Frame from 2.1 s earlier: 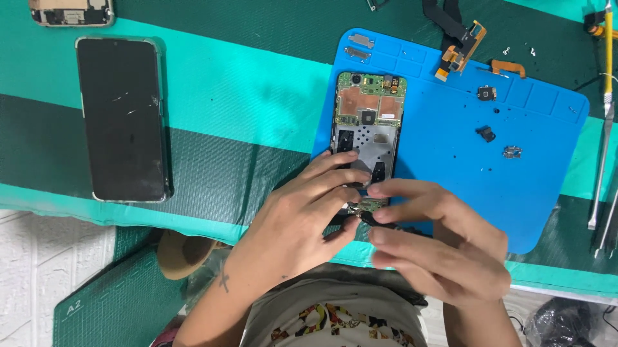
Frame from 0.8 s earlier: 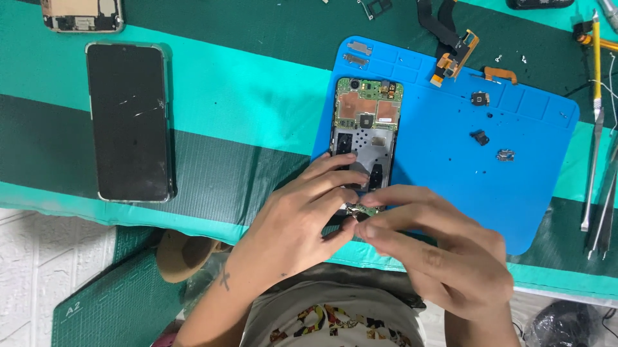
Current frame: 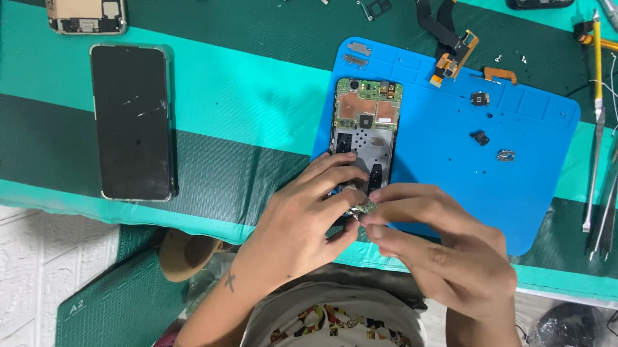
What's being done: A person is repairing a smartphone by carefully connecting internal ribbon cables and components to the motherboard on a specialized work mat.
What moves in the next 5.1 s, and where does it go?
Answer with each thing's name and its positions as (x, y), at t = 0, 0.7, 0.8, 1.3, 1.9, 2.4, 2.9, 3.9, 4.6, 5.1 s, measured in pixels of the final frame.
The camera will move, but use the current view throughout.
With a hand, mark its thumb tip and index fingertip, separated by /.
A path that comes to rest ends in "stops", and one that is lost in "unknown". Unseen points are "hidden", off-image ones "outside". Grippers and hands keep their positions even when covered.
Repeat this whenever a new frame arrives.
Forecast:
opened smartphone with exposed motherboard: (364, 147) (365, 148) (364, 148) (364, 149) (365, 149) (362, 151) (364, 149) (366, 155) (367, 182) (390, 280)
black precision screwdriver: hidden hidden hidden hidden hidden (484, 233) (423, 239) (431, 234) hidden hidden
left hand: (360, 214)/(362, 203) (370, 218)/(357, 210) (364, 217)/(355, 210) (369, 219)/(354, 212) (368, 215)/(352, 212) (360, 216)/(363, 209) (367, 218)/(372, 213) (364, 227)/(372, 198) (357, 238)/(362, 241) (385, 343)/(390, 326)
right hand: (386, 256)/(375, 234) (389, 255)/(374, 233) (387, 258)/(371, 239) (389, 254)/(373, 236) (380, 254)/(429, 242) (488, 239)/(510, 206) (393, 244)/(381, 215) (398, 233)/(392, 211) (393, 242)/(384, 229) (421, 322)/(420, 295)

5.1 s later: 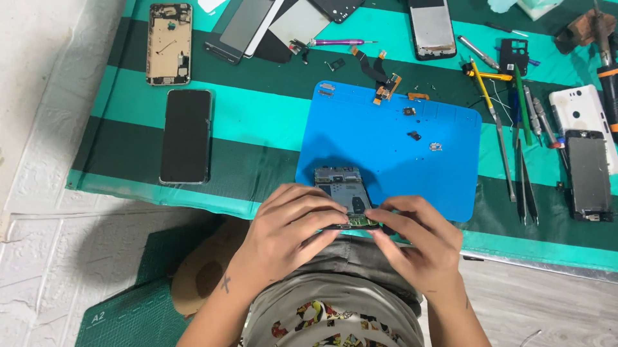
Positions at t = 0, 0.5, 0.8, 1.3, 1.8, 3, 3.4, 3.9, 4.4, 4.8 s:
opened smartphone with exposed motherboard: (345, 196) (342, 198) (342, 197) (343, 195) (342, 196) (343, 205) (364, 200) (365, 193) (353, 165) (360, 156)
left hand: (342, 230)/(345, 219) (347, 234)/(348, 222) (345, 232)/(348, 226) (340, 228)/(348, 224) (338, 226)/(348, 222) (356, 249)/(362, 239) (389, 254)/(389, 240) (382, 222)/(406, 205) (354, 225)/(387, 174) (346, 153)/(342, 111)
right hand: (371, 230)/(370, 214) (371, 232)/(369, 223) (379, 234)/(370, 224) (378, 234)/(371, 225) (375, 233)/(369, 220) (368, 255)/(369, 241) (437, 196)/(438, 171) (438, 184)/(435, 164) (471, 161)/(470, 126) (437, 137)/(435, 115)

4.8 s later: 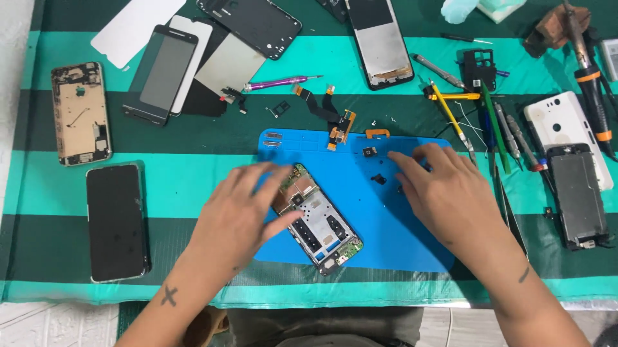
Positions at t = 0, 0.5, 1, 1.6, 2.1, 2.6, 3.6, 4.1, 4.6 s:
black ribbon cable with wide orange connector board: (332, 114) (332, 114) (329, 112) (360, 103) (348, 104) (338, 105) stops
small black earpiece component: (379, 179) (379, 179) (379, 179) (379, 179) (379, 179) (379, 179) (374, 180) (367, 198) (355, 192)
left hand: (300, 215)/(287, 168) (304, 208)/(292, 173) (291, 152)/(298, 141) (264, 126)/(272, 127) (200, 90)/(215, 78) (268, 117)/(276, 104) (307, 146)/(317, 137) (356, 212)/(359, 202) (346, 191)/(349, 187)
right hand: (402, 177)/(395, 153) (368, 160)/(371, 147) (336, 123)/(339, 109) (375, 108)/(382, 104) (353, 119)/(362, 105) (419, 151)/(410, 138) (380, 191)/(376, 188) (366, 210)/(373, 190) (373, 201)/(365, 194)

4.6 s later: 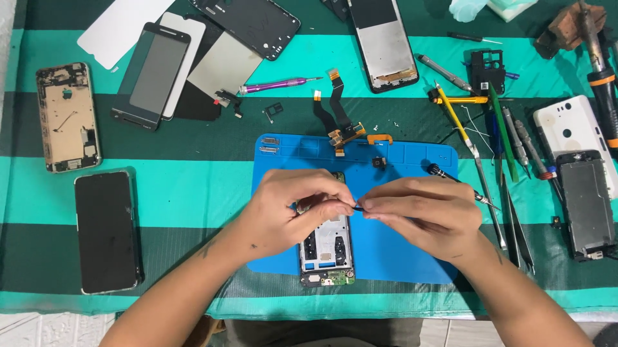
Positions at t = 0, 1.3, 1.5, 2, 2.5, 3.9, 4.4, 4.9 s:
opened smartphone with exposed motherboard: (324, 231) (324, 231) (324, 231) (324, 227) (324, 228) (324, 228) (335, 231) (340, 231)
small black earpiece component: (357, 207) (362, 201) (359, 200) (356, 206) (352, 219) (365, 196) (370, 192) (376, 193)
left hand: (347, 206)/(351, 202) (320, 173)/(331, 182) (319, 174)/(319, 186) (319, 192)/(315, 172) (318, 198)/(311, 173) (308, 217)/(302, 179) (320, 231)/(324, 186) (325, 234)/(328, 188)
right hand: (376, 216)/(368, 209) (367, 210)/(369, 200) (376, 201)/(367, 202) (365, 212)/(358, 207) (361, 226)/(352, 220) (366, 211)/(356, 190) (372, 202)/(368, 184) (377, 203)/(383, 190)

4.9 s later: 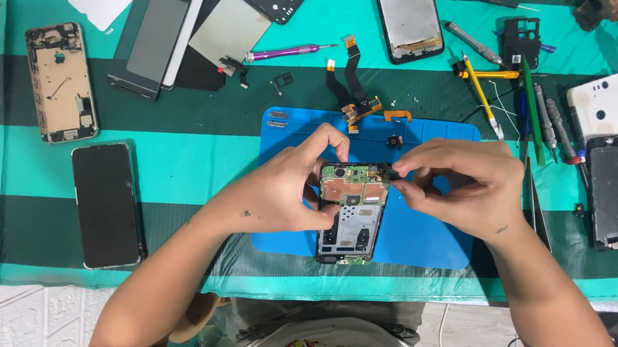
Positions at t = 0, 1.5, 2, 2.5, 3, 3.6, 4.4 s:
opened smartphone with exposed motherboard: (351, 213) (352, 215) (353, 218) (352, 224) (354, 224) (352, 223) (360, 225)
small black earpiece component: (392, 174) (383, 183) (370, 183) (364, 186) (362, 189) (364, 189) (371, 194)
left hand: (336, 216)/(342, 167) (337, 217)/(378, 170) (366, 215)/(381, 171) (364, 196)/(379, 182) (365, 198)/(380, 185) (365, 197)/(376, 185) (372, 210)/(378, 186)
right hand: (394, 185)/(401, 171) (386, 197)/(387, 177) (374, 197)/(375, 175) (371, 203)/(375, 175) (376, 209)/(383, 182) (380, 204)/(383, 192) (381, 206)/(379, 183)

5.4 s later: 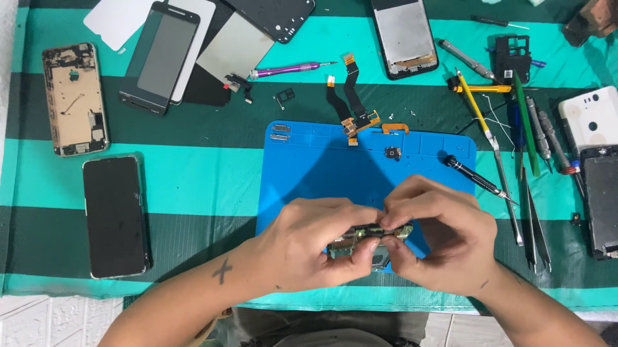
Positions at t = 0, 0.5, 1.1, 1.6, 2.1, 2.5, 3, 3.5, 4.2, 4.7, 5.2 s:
opened smartphone with exposed motherboard: (367, 247) (374, 272) (372, 274) (371, 258) (370, 265) (360, 241) (333, 234) (327, 230) (330, 215) (341, 224) (341, 227)
small black earpiece component: (374, 230) hidden hidden hidden (375, 214) (365, 198) (339, 180) (335, 179) (340, 172) (352, 188) (351, 184)
left hand: (376, 242)/(380, 222) (380, 276)/(388, 255) (381, 275)/(390, 258) (378, 260)/(383, 247) (358, 217)/(385, 194) (361, 204)/(374, 180) (349, 190)/(358, 179) (343, 188)/(350, 175) (338, 179)/(350, 164) (349, 196)/(363, 183) (348, 191)/(362, 176)
right hand: (384, 236)/(389, 223) (388, 274)/(398, 260) (394, 281)/(402, 271) (393, 263)/(400, 252) (401, 218)/(395, 202) (390, 201)/(378, 190) (421, 138)/(417, 127) (392, 161)/(392, 142) (405, 163)/(403, 151) (399, 158)/(406, 154) (412, 163)/(403, 156)

